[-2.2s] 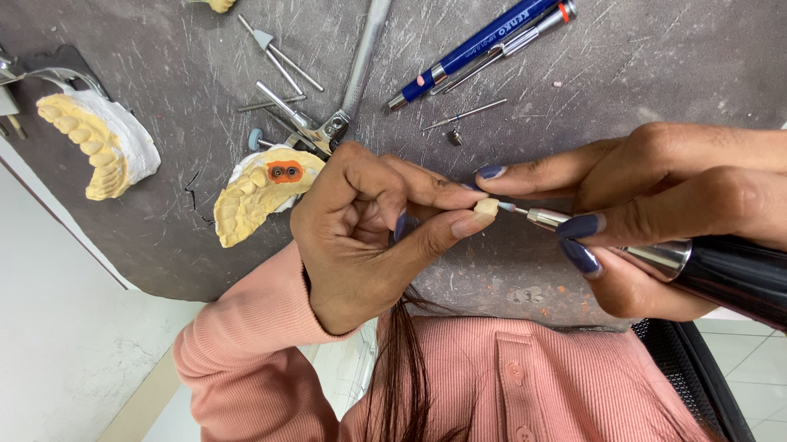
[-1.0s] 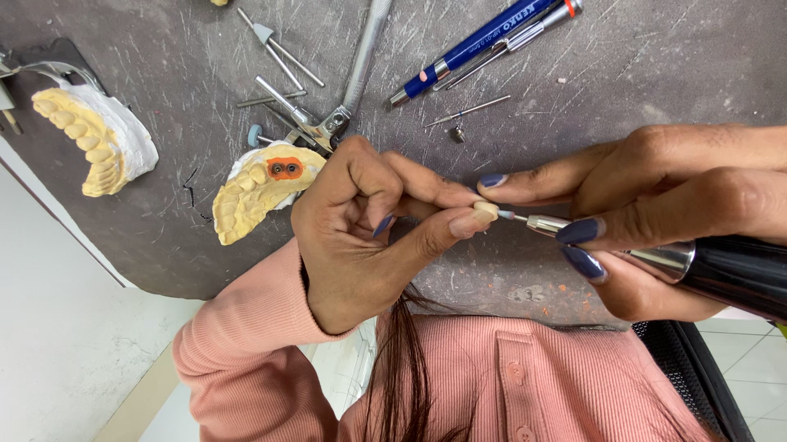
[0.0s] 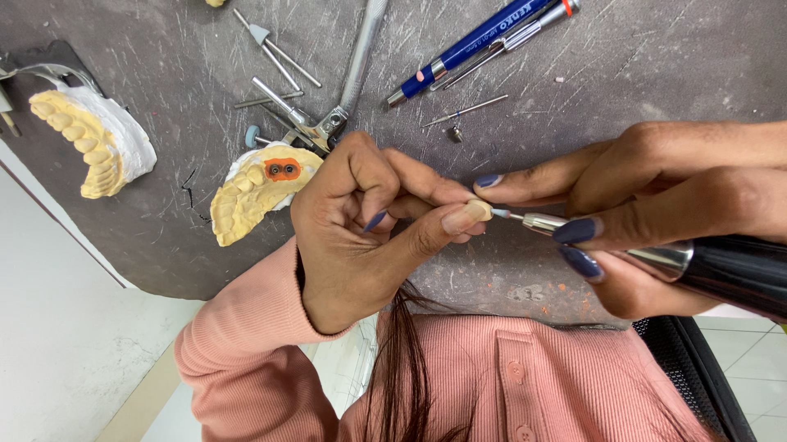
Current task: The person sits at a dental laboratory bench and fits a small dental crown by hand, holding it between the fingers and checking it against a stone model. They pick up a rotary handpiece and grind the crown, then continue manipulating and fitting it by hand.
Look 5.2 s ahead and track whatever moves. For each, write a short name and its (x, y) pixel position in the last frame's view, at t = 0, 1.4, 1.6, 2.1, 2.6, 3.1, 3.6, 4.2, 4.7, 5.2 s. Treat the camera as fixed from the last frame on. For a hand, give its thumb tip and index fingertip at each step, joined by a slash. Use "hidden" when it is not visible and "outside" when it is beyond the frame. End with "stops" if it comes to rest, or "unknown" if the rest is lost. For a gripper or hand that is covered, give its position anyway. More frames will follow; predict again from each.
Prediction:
black and silver rotary handpiece: (689, 263) (685, 277) (681, 273) (677, 277) (678, 272) (701, 271) (688, 284) (705, 285) (689, 285) (675, 278)
left hand: (452, 207)/(383, 215) (457, 217)/(459, 202) (457, 215)/(459, 200) (459, 212)/(458, 200) (456, 209)/(458, 199) (459, 212)/(460, 184) (459, 209)/(449, 178) (452, 213)/(443, 175) (460, 213)/(439, 182) (462, 209)/(441, 187)
right hand: (572, 257)/(586, 232) (565, 271)/(574, 241) (561, 271)/(580, 228) (556, 274)/(580, 232) (561, 268)/(573, 241) (577, 252)/(572, 240) (564, 262)/(571, 240) (582, 259)/(578, 243) (567, 269)/(577, 243) (560, 279)/(579, 237)

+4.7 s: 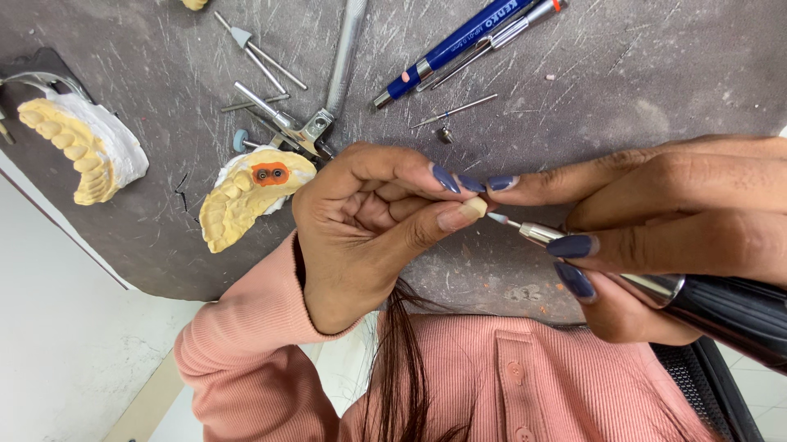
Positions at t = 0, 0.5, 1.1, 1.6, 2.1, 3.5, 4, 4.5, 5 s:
small ivory dental crown: (477, 205) (477, 203) (475, 201) (475, 208) (481, 207) (387, 235) hidden hidden hidden
black and silver rotary handpiece: (682, 292) (667, 288) (666, 284) (721, 295) (691, 288) (712, 247) (724, 64) (687, 74) (687, 74)
left hand: (451, 216)/(428, 186) (453, 212)/(431, 190) (452, 209)/(427, 189) (451, 222)/(429, 180) (452, 215)/(431, 187) (389, 245)/(322, 208) (408, 240)/(336, 212) (405, 229)/(348, 211) (388, 218)/(348, 191)
right hand: (558, 274)/(569, 248) (550, 286)/(568, 244) (556, 280)/(578, 240) (576, 264)/(595, 253) (577, 268)/(579, 251) (596, 223)/(622, 236) (637, 103)/(723, 40) (514, 183)/(475, 138) (442, 199)/(400, 179)

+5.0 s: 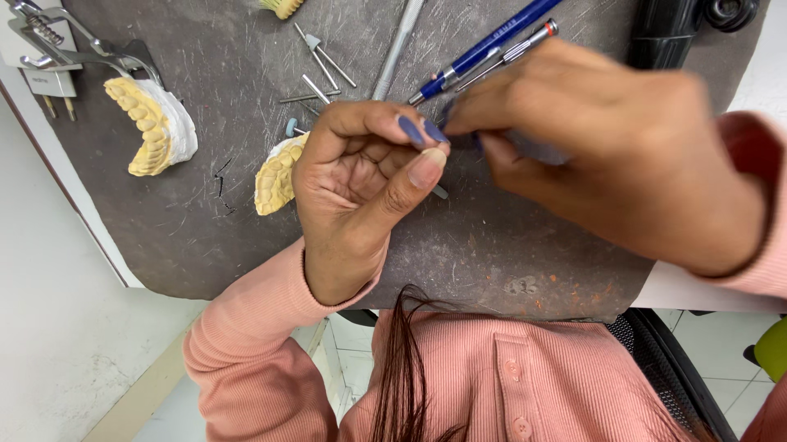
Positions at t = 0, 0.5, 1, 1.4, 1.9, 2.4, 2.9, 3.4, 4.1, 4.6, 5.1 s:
small ivory dental crown: hidden (445, 169) (438, 173) hidden hidden hidden hidden (440, 155) (459, 169) (474, 180) (430, 158)
small metal implant abutment: (471, 133) (479, 140) (476, 166) (473, 188) (473, 171) (473, 152) (490, 147) (506, 143) hidden hidden (489, 140)
left hand: (428, 170)/(401, 143) (433, 179)/(414, 158) (448, 189)/(417, 157) (451, 201)/(432, 191) (450, 212)/(422, 196) (443, 143)/(425, 124) (451, 162)/(430, 142) (449, 170)/(411, 136) (459, 203)/(466, 185) (465, 192)/(457, 182) (441, 180)/(406, 137)
right hand: (478, 143)/(456, 113) (522, 127)/(518, 84) (523, 145)/(511, 92) (523, 165)/(505, 128) (508, 192)/(480, 160) (495, 162)/(469, 123) (519, 143)/(515, 124) (532, 122)/(502, 118) (514, 156)/(503, 128) (525, 137)/(510, 108) (527, 134)/(489, 124)

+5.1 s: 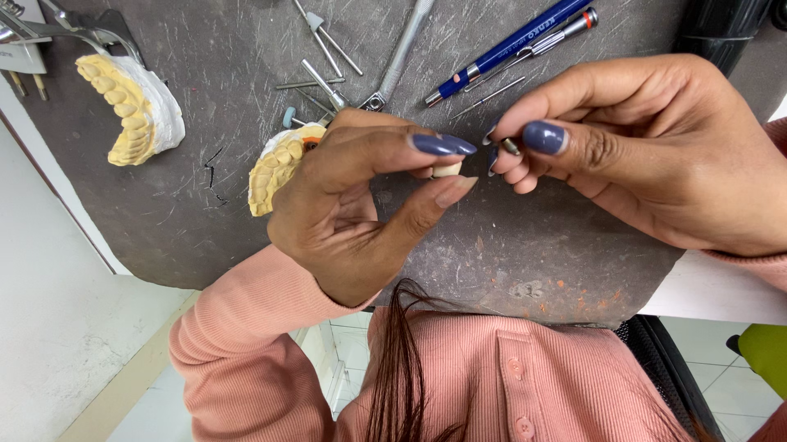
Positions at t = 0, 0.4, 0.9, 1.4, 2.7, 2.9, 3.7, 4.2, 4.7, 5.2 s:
small ivory dental crown: (446, 169) (447, 174) (452, 179) hidden (452, 172) (448, 167) (447, 175) (445, 180) (461, 185) (462, 180)
small metal implant abutment: (510, 146) (506, 159) (511, 168) (509, 165) (495, 168) (491, 162) (501, 176) (491, 174) (506, 187) (508, 192)
left hand: (455, 191)/(422, 148) (451, 191)/(413, 154) (452, 202)/(412, 149) (451, 178)/(434, 138) (463, 186)/(440, 133) (458, 178)/(433, 132) (478, 196)/(455, 173) (460, 192)/(440, 153) (468, 198)/(449, 153) (465, 196)/(450, 145)
right hand: (553, 142)/(511, 128) (539, 172)/(509, 142) (543, 169)/(530, 150) (546, 164)/(535, 144) (547, 157)/(529, 127) (535, 157)/(527, 122) (540, 186)/(526, 169) (527, 185)/(523, 150) (547, 203)/(556, 172) (547, 193)/(550, 165)

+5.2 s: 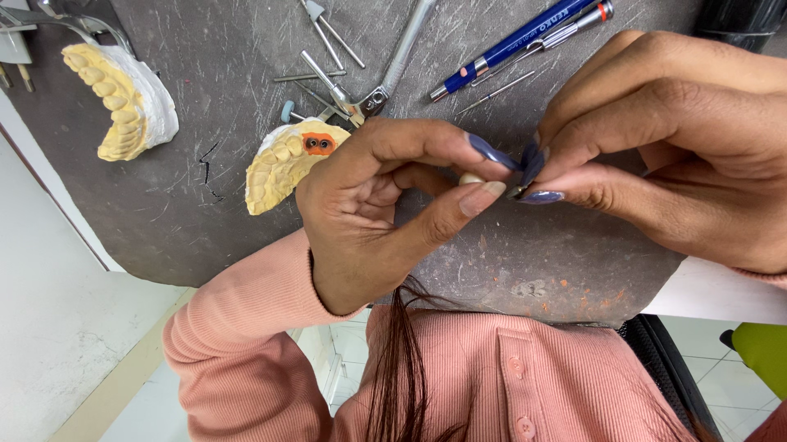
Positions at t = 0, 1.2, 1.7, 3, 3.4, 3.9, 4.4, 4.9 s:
small ivory dental crown: (470, 179) hidden hidden (488, 186) (483, 200) (483, 194) (487, 205) (478, 202)
small metal implant abutment: (518, 192) (513, 188) hidden (507, 185) (504, 193) (502, 188) (506, 208) (502, 197)
left hand: (472, 196)/(458, 142) (482, 229)/(463, 210) (479, 228)/(479, 214) (483, 209)/(474, 191) (482, 219)/(466, 204) (486, 208)/(472, 199) (477, 220)/(460, 203) (475, 213)/(459, 201)
right hand: (558, 193)/(562, 164) (550, 181)/(539, 157) (540, 185)/(526, 167) (540, 177)/(523, 162) (550, 206)/(522, 174) (548, 195)/(526, 170) (549, 209)/(520, 187) (551, 203)/(519, 178)

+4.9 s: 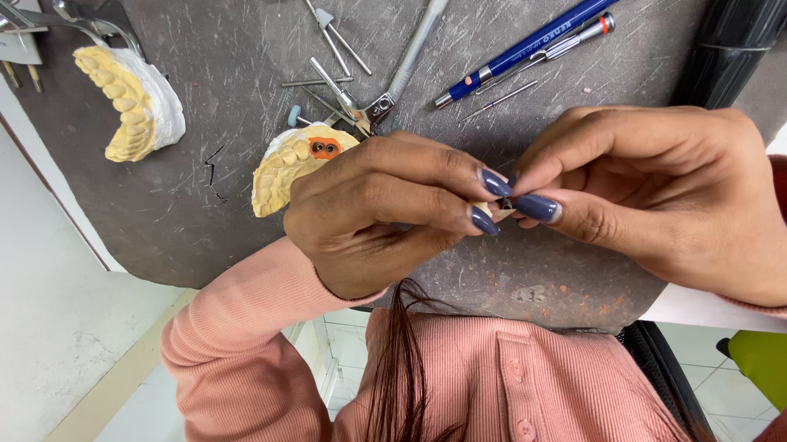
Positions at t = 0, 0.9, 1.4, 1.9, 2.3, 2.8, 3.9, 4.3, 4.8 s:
small ivory dental crown: (483, 209) (479, 236) (483, 235) (483, 219) (484, 223) (490, 226) (477, 183) (560, 195) hidden
small metal implant abutment: (505, 204) (511, 227) (513, 225) (507, 209) (507, 208) (506, 209) (521, 194) (580, 121) (636, 86)
left hand: (480, 219)/(465, 207) (472, 247)/(458, 245) (474, 239)/(464, 239) (477, 222)/(472, 226) (473, 230)/(469, 228) (476, 231)/(472, 229) (453, 197)/(456, 157) (459, 141)/(450, 112) (656, 298)/(704, 268)
right hand: (554, 210)/(523, 185) (547, 226)/(522, 206) (552, 223)/(525, 207) (552, 213)/(525, 188) (550, 208)/(524, 188) (548, 204)/(524, 190) (559, 186)/(541, 172) (606, 109)/(602, 101) (707, 69)/(673, 70)

